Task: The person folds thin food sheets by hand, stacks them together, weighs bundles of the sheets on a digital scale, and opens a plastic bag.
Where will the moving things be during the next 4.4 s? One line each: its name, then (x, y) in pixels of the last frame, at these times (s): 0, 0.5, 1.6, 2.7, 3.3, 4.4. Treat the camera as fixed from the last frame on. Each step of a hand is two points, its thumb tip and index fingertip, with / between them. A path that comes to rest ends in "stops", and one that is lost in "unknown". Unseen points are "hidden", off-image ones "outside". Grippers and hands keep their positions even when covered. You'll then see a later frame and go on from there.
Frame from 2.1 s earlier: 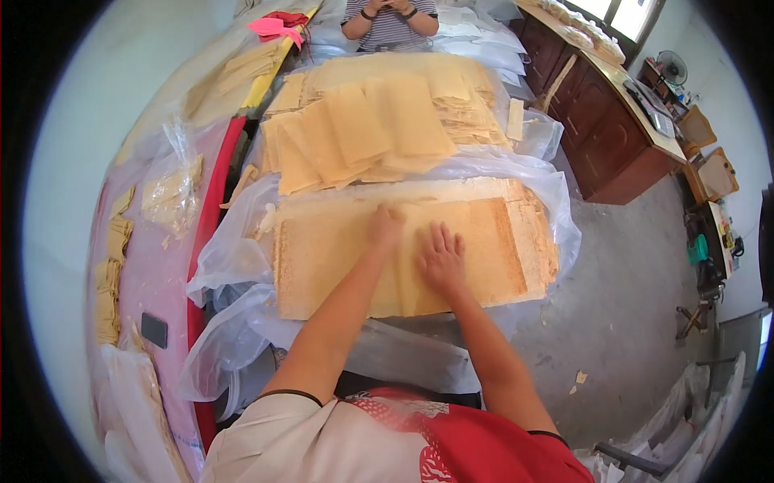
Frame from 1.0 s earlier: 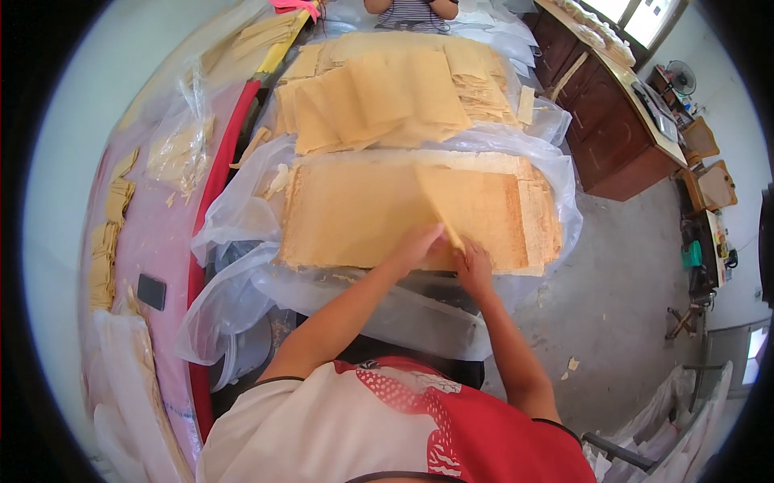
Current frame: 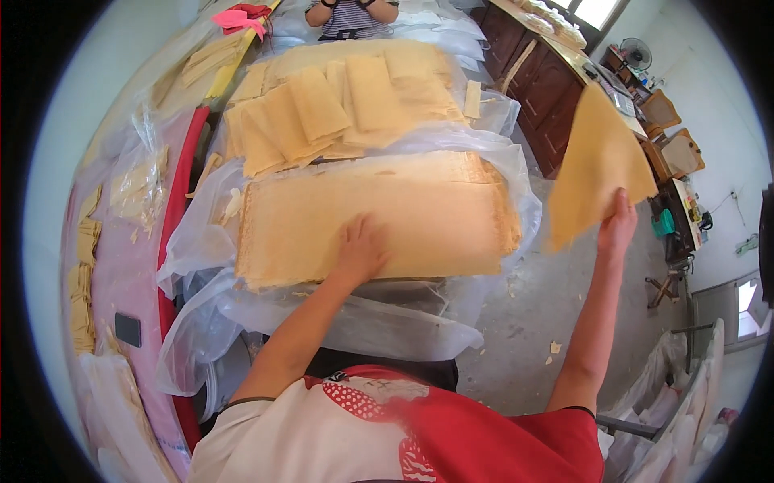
thin yellow tofu sheet: (599, 167) (371, 235) (345, 230) (356, 242) (357, 244) (339, 210)
left hand: (386, 255)/(386, 227) (355, 268)/(348, 256) (341, 257)/(339, 253) (324, 244)/(322, 244) (369, 251)/(370, 229) (285, 232)/(276, 214)
right hand: (623, 192)/(616, 184) (383, 271)/(384, 250) (379, 262)/(363, 238) (395, 223)/(395, 212) (385, 216)/(388, 200) (414, 225)/(409, 212)

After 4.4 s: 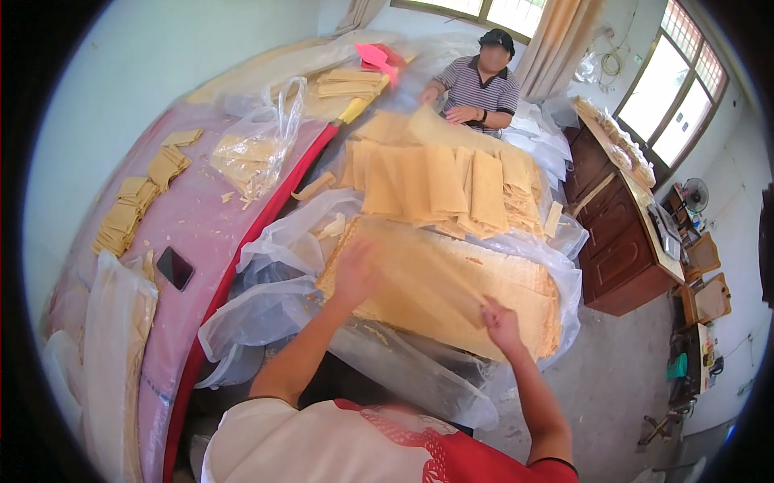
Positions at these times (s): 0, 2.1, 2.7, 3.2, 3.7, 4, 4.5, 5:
thin yellow tofu sheet: hidden (450, 294) (439, 305) (451, 300) (424, 295) (435, 292) (438, 298) (428, 294)
left hand: (381, 274)/(382, 255) (445, 330)/(461, 306) (430, 351)/(452, 333) (456, 354)/(469, 337) (382, 261)/(374, 235) (382, 327)/(381, 316) (391, 315)/(387, 301) (410, 314)/(414, 296)
right hand: (485, 311)/(484, 298) (494, 359)/(504, 354) (495, 346)/(484, 341) (474, 335)/(471, 332) (470, 332)/(465, 316) (465, 334)/(463, 328) (466, 331)/(466, 323) (463, 318)/(475, 311)

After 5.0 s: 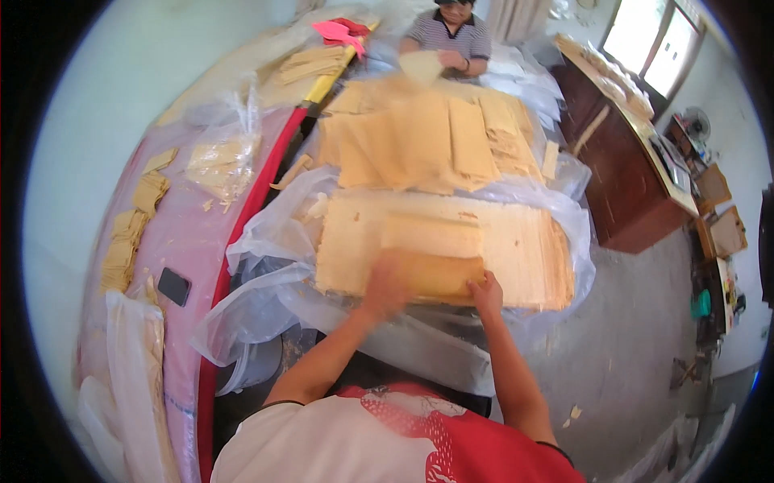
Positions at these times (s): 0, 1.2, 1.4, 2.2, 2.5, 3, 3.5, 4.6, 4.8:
thin yellow tofu sheet: (432, 263) (436, 263) (437, 261) (437, 266) (434, 267) (437, 268) (519, 150) (478, 143) (478, 143)
left hand: (414, 287)/(416, 268) (414, 276)/(411, 265) (416, 261)/(411, 247) (444, 267)/(446, 248) (428, 280)/(425, 251) (404, 266)/(408, 262) (357, 267)/(350, 250) (345, 278)/(341, 261) (352, 283)/(346, 263)
right hand: (473, 284)/(484, 275) (481, 277)/(480, 268) (479, 264)/(480, 262) (450, 265)/(456, 245) (447, 266)/(455, 246) (463, 292)/(463, 270) (532, 194)/(538, 178) (381, 312)/(391, 285) (366, 303)/(373, 284)

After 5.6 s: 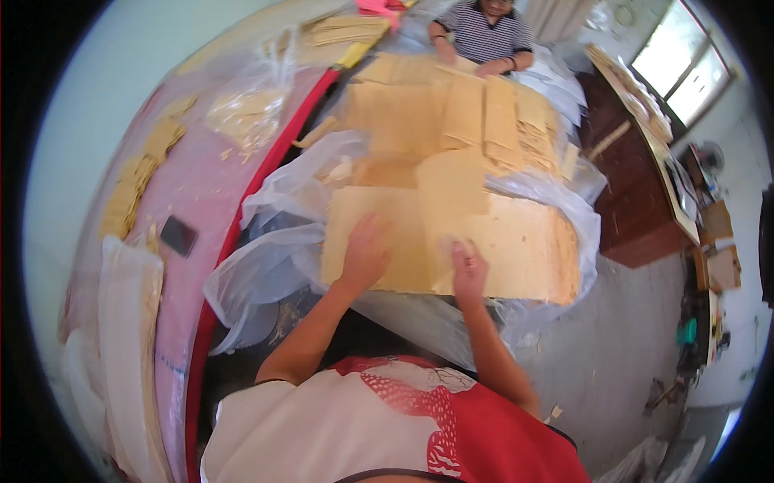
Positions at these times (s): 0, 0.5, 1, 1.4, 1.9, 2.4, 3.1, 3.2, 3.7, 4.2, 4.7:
thin yellow tofu sheet: (457, 211) (527, 246) (502, 250) (500, 250) (504, 246) (576, 231) (475, 275) (470, 276) (467, 274) (454, 257) (451, 260)
left hand: (380, 248)/(385, 220) (412, 258)/(419, 232) (491, 264)/(501, 240) (480, 257)/(487, 230) (472, 263)/(477, 236) (467, 275)/(477, 249) (417, 243)/(420, 234) (401, 249)/(398, 231) (433, 318)/(445, 310) (410, 267)/(406, 257) (432, 291)/(449, 267)
right hand: (462, 246)/(459, 246) (545, 288)/(543, 284) (539, 293)/(539, 293) (481, 290)/(497, 269) (484, 297)/(496, 275) (590, 268)/(586, 265) (458, 294)/(466, 268) (468, 294)/(474, 273) (525, 309)/(531, 295) (503, 277)/(507, 267) (497, 278)/(512, 266)

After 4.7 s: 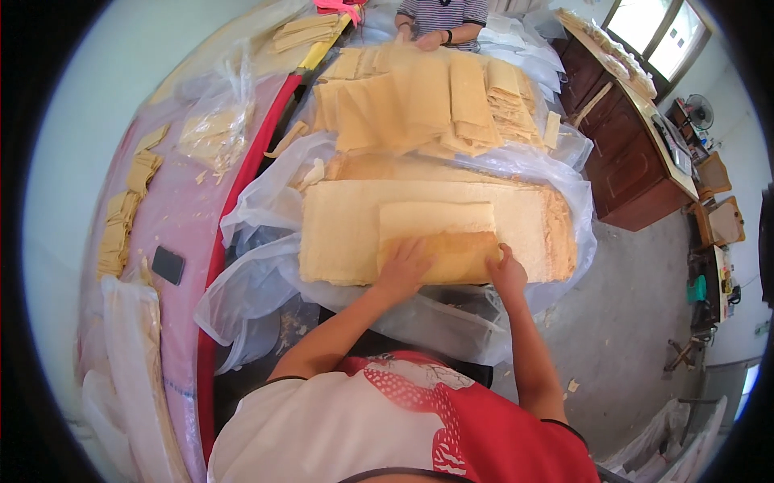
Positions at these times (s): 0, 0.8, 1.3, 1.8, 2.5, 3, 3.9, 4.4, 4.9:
thin yellow tofu sheet: (438, 248) (433, 244) (439, 239) (433, 241) (427, 236) (469, 93) (433, 105) stops
thin yellow tofu sheet: (363, 229) (363, 229) (363, 229) (363, 229) (363, 229) (363, 229) (398, 235) (407, 234) (424, 232)
left hand: (421, 282)/(434, 256) (404, 239)/(404, 236) (439, 239)/(443, 220) (451, 257)/(449, 227) (391, 245)/(396, 226) (359, 204)/(350, 178) (308, 244)/(306, 232) (317, 236)/(324, 229) (305, 248)/(305, 238)
right hand: (487, 260)/(501, 246) (489, 237)/(486, 227) (484, 232)/(498, 220) (452, 247)/(460, 224) (461, 255)/(464, 227) (508, 163)/(508, 133) (502, 157)/(508, 141) (333, 258)/(340, 230) (337, 270)/(341, 244)

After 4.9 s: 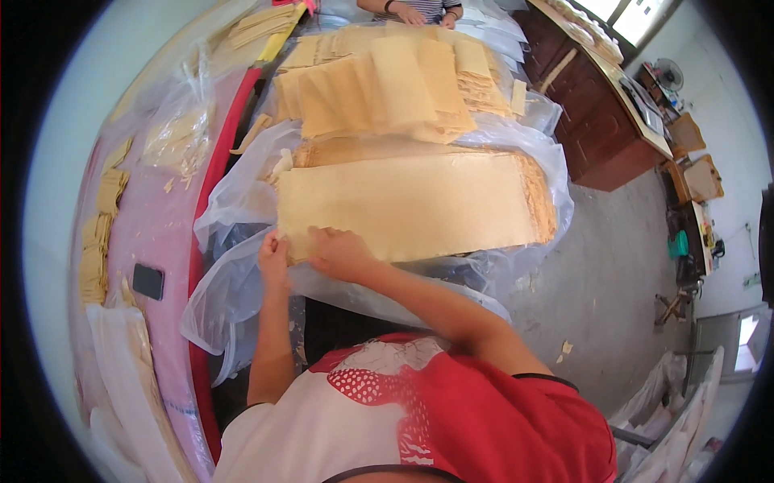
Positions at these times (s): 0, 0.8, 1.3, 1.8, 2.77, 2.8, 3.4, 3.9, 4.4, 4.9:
thin yellow tofu sheet: (405, 208) (415, 205) (420, 202) (435, 182) (395, 189) (394, 190) (395, 217) (362, 210) (414, 209) (431, 208)
left hand: (284, 240)/(283, 230) (450, 256)/(458, 232) (443, 233)/(454, 220) (452, 215)/(463, 199) (374, 223)/(364, 208) (370, 222)/(360, 207) unknown
right hand: (319, 257)/(320, 231) (515, 250)/(515, 245) (523, 231)/(518, 223) (437, 228)/(450, 213) (513, 191)/(508, 179) (518, 192)/(512, 180) (463, 257)/(457, 253) (471, 270)/(459, 266) (454, 271)/(451, 264) (457, 242)/(457, 234)

